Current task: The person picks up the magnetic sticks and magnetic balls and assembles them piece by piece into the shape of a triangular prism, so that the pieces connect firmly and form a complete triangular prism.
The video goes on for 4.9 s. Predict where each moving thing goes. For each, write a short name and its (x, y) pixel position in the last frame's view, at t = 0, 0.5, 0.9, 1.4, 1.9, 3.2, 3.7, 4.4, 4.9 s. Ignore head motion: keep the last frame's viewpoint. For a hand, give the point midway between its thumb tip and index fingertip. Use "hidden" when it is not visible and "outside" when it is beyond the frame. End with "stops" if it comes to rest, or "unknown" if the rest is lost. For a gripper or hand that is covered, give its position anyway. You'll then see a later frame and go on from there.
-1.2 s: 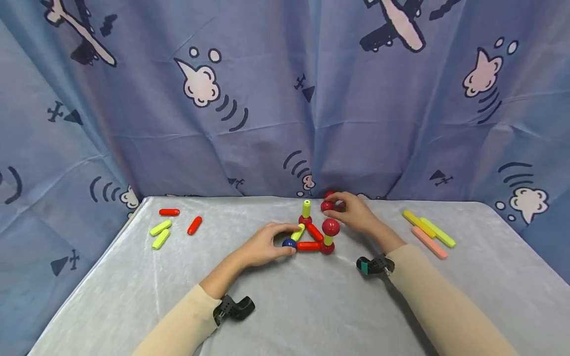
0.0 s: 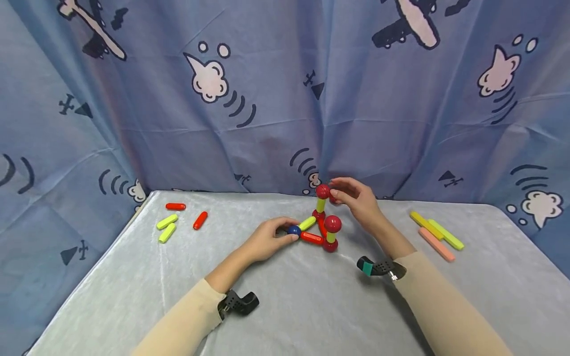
red magnetic ball: (335, 199) (335, 199) (335, 199) (335, 199) (335, 199) (335, 199) (335, 199) (336, 172) (300, 209)
short red magnetic stick: (175, 207) (175, 207) (175, 207) (175, 207) (181, 206) (298, 220) stops
left hand: (309, 230) (308, 229) (309, 229) (256, 201) (193, 203) (311, 223) (311, 227) stops
right hand: (341, 189) (334, 238) (334, 241) (336, 241) (334, 239) (335, 239) (348, 201) (339, 173) (306, 210)

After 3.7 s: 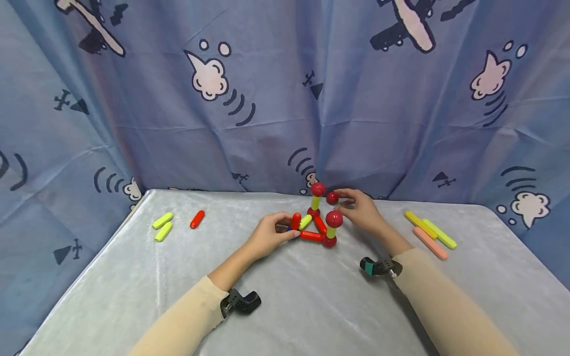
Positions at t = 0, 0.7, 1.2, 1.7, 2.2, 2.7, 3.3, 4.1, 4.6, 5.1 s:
red magnetic ball: (332, 198) (334, 171) (298, 208) stops
long peach magnetic stick: (430, 243) (430, 243) (430, 243) (430, 243) (430, 243) (430, 243) (425, 242) (396, 216) (344, 190) (314, 196)
right hand: (345, 201) (337, 173) (305, 209) (349, 206) (349, 239) (416, 224) (433, 240) (399, 209) (350, 182) (320, 188)

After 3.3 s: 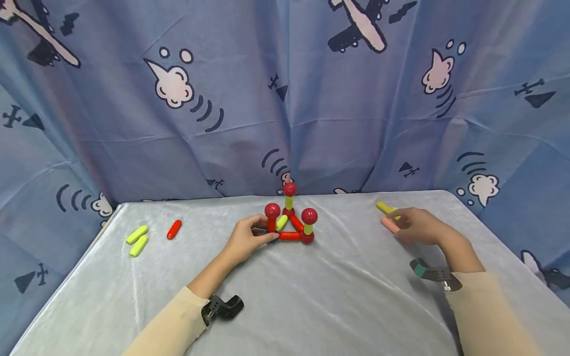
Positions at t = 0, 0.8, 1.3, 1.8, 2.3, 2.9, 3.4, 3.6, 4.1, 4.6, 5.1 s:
long peach magnetic stick: (395, 229) (364, 206) (313, 186) (286, 194) (287, 210) (293, 223) stops
right hand: (402, 227) (366, 200) (318, 178) (292, 186) (291, 205) (294, 220) (292, 222) (291, 222) (292, 219) (323, 179) (385, 195)

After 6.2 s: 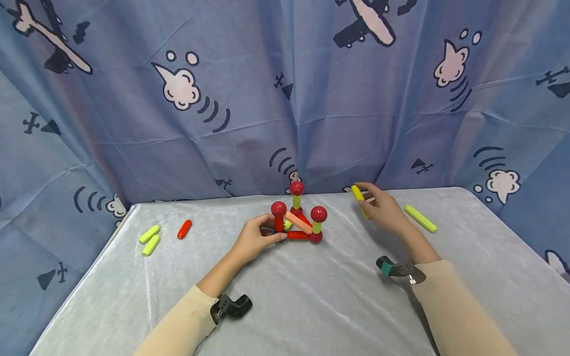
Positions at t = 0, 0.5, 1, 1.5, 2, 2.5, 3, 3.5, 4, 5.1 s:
red magnetic ball: (297, 188) (297, 188) (297, 188) (297, 188) (297, 188) (297, 188) (297, 188) (297, 188) (297, 188) (318, 191)
red magnetic ball: (279, 209) (279, 209) (279, 209) (279, 209) (279, 209) (279, 209) (279, 209) (279, 209) (279, 209) (282, 197)
short red magnetic stick: (279, 224) (279, 224) (278, 224) (278, 224) (279, 225) (279, 225) (278, 225) (279, 225) (279, 225) (282, 211)
long yellow magnetic stick: (362, 202) (329, 206) (318, 204) (310, 207) (308, 209) (308, 209) (307, 210) (306, 210) (306, 211) (315, 213)
right hand: (366, 192) (338, 195) (330, 200) (324, 203) (322, 206) (322, 208) (321, 208) (320, 209) (322, 209) (325, 212)

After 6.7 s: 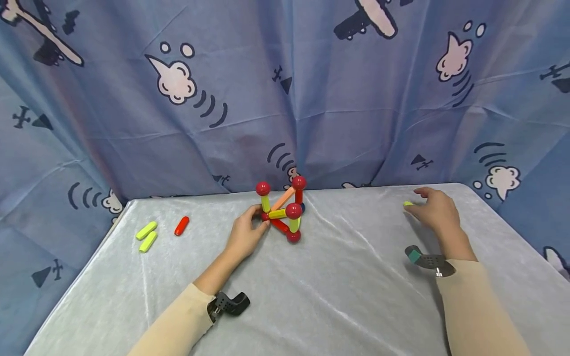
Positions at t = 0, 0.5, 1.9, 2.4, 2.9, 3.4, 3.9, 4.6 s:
long lime-green magnetic stick: (411, 206) (403, 206) (307, 206) (301, 209) stops
right hand: (418, 198) (402, 194) (316, 197) (311, 203) (309, 206) (308, 206) (307, 207) (307, 214)

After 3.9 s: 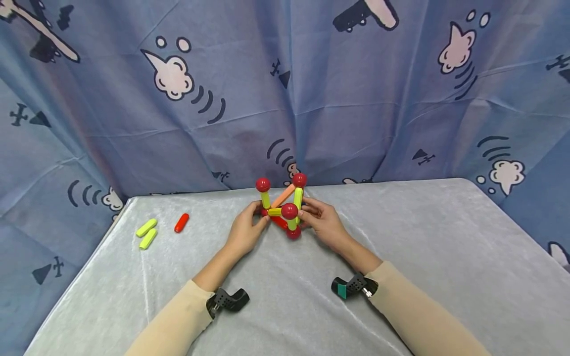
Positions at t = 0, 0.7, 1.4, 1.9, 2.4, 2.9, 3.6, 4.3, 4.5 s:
red magnetic ball: (289, 211) (286, 213) (274, 205) (267, 203) (266, 203) (267, 203) (262, 208) hidden hidden
red magnetic ball: (300, 180) (301, 182) (305, 187) (310, 200) (311, 200) (312, 197) (307, 201) stops
short red magnetic stick: hidden hidden (305, 201) (310, 214) (310, 216) (311, 213) (306, 217) stops
short red magnetic stick: (182, 222) (182, 222) (182, 222) (182, 222) (182, 222) (182, 218) (263, 189) (285, 203) (286, 204)
long peach magnetic stick: (284, 196) (284, 197) (288, 194) (295, 202) (295, 202) (297, 200) (292, 204) hidden hidden
long yellow magnetic stick: (276, 212) (274, 213) (279, 207) (282, 203) (281, 202) (283, 202) (277, 206) hidden hidden
long lime-green magnetic stick: (297, 205) (298, 206) (291, 210) (291, 215) (290, 215) (293, 214) (288, 217) stops
right hand: (307, 204) (307, 210) (314, 205) (305, 212) (315, 195) (317, 194) (312, 198) stops

